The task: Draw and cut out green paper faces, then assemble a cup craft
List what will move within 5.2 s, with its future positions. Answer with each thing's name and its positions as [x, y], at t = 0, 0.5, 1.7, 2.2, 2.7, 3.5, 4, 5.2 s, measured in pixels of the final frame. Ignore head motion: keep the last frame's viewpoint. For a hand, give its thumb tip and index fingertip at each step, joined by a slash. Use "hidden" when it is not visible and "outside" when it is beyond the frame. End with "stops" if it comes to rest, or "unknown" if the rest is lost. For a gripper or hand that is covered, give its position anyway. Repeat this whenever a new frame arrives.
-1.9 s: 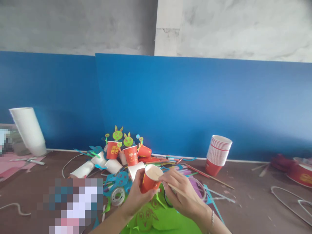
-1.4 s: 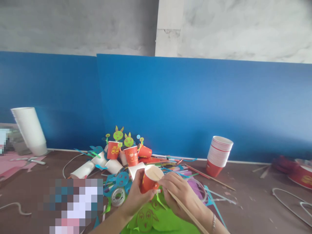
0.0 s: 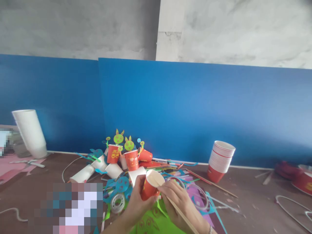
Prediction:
red paper cup: [153, 185] [154, 187] [150, 184] [149, 182] [154, 186] [169, 206] [171, 216] [149, 184]
wooden stick: [179, 212] [174, 201] [168, 195] [165, 196] [176, 207] [169, 200] [179, 194] [169, 177]
left hand: [157, 195]/[151, 179] [159, 196]/[152, 183] [153, 192]/[146, 176] [150, 192]/[145, 171] [153, 195]/[152, 176] [170, 224]/[168, 187] outside/[172, 204] [157, 191]/[149, 175]
right hand: [165, 195]/[155, 191] [163, 190]/[156, 187] [161, 193]/[155, 191] [159, 191]/[158, 192] [159, 188]/[156, 189] [170, 173]/[170, 190] [179, 165]/[181, 175] [177, 167]/[176, 175]

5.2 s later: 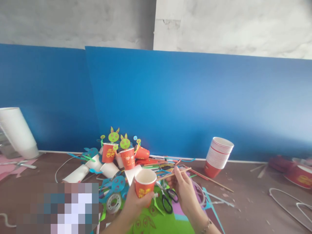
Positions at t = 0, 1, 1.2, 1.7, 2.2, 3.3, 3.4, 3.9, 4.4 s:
red paper cup: [145, 184] [144, 189] [146, 192] [148, 189] [144, 186] [153, 189] [153, 190] [140, 178] [142, 181]
wooden stick: [166, 176] [172, 174] [165, 184] [165, 184] [165, 184] [184, 196] [183, 197] [209, 194] [198, 198]
left hand: [153, 190]/[146, 174] [141, 180]/[152, 187] [146, 185]/[152, 184] [153, 196]/[149, 177] [145, 185]/[146, 173] [156, 203]/[155, 178] [156, 203]/[156, 179] [146, 181]/[141, 168] [147, 182]/[145, 169]
right hand: [174, 166]/[173, 174] [167, 176]/[165, 182] [157, 187]/[157, 189] [157, 186]/[158, 193] [159, 187]/[162, 191] [167, 191]/[156, 190] [165, 189]/[156, 192] [179, 183]/[175, 185] [173, 187]/[169, 190]

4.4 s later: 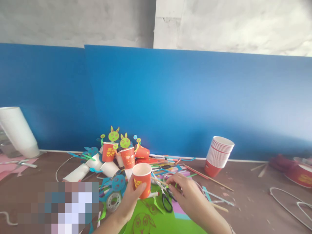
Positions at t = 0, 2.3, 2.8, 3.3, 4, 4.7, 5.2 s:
red paper cup: [142, 180] [153, 197] [164, 207] [159, 214] [154, 198] [152, 193] [150, 189]
wooden stick: [197, 196] [145, 185] [163, 194] [163, 193] [165, 183] [162, 185] [158, 181]
left hand: [147, 181]/[144, 168] [161, 216]/[161, 187] [167, 232]/[166, 192] outside/[161, 200] [159, 214]/[162, 191] unknown
right hand: [173, 185]/[168, 189] [167, 194]/[169, 205] [161, 177]/[160, 187] [163, 176]/[164, 187] [166, 172]/[167, 182] [162, 176]/[163, 188] [166, 171]/[165, 178]

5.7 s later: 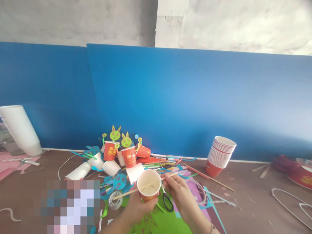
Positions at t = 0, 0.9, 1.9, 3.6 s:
red paper cup: [149, 186] [141, 178] [137, 172] [136, 173]
wooden stick: [148, 186] [179, 193] [190, 199] [190, 199]
left hand: [157, 199]/[159, 191] [139, 172]/[148, 177] [133, 167]/[139, 164] [134, 169]/[135, 163]
right hand: [167, 173]/[167, 181] [181, 165]/[184, 173] [168, 203]/[169, 195] unknown

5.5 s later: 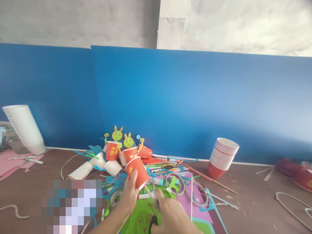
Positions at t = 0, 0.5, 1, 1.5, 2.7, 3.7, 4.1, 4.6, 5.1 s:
red paper cup: [137, 173] [137, 173] [140, 175] [139, 174] [155, 191] [151, 186] [151, 187] stops
wooden stick: [192, 200] [192, 200] [192, 200] [192, 200] [180, 213] [175, 183] [173, 185] [172, 189] [171, 190]
black-handled scissors: [156, 203] [155, 202] [159, 200] [167, 190] [171, 198] stops
left hand: [136, 169]/[137, 166] [136, 170]/[138, 166] [139, 171]/[142, 168] [136, 171]/[137, 167] [154, 197]/[151, 176] [154, 194]/[148, 174] [155, 195]/[149, 174] [155, 194]/[153, 177] [155, 196]/[152, 176]
right hand: [159, 225]/[156, 207] [158, 224]/[155, 207] [164, 216]/[156, 196] [167, 206]/[165, 192] [174, 211]/[179, 224] [168, 181]/[166, 189] [168, 182]/[168, 190] [167, 186]/[168, 195] [167, 187]/[167, 195]

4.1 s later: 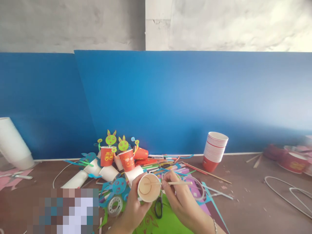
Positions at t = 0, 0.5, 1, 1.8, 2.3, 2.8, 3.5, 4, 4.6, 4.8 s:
red paper cup: [149, 189] [148, 189] [149, 191] [151, 193] [140, 179] [121, 168] [153, 192] [142, 181] [143, 182] [139, 183]
wooden stick: [169, 183] [168, 187] [167, 188] [158, 194] [145, 182] [179, 174] [185, 184] [182, 188] stops
left hand: [152, 195]/[146, 176] [153, 195]/[150, 178] [153, 197]/[149, 177] [156, 203]/[149, 179] [145, 184]/[142, 171] [117, 166]/[121, 159] [153, 200]/[151, 181] [144, 189]/[143, 175] [145, 193]/[152, 189] [140, 192]/[148, 186]
right hand: [164, 181]/[165, 189] [163, 185]/[164, 194] [163, 186]/[164, 195] [157, 198]/[154, 193] [170, 189]/[164, 172] [189, 176]/[190, 188] [187, 174]/[183, 178] [182, 171]/[174, 172] [173, 172]/[169, 172] [174, 169]/[171, 171]

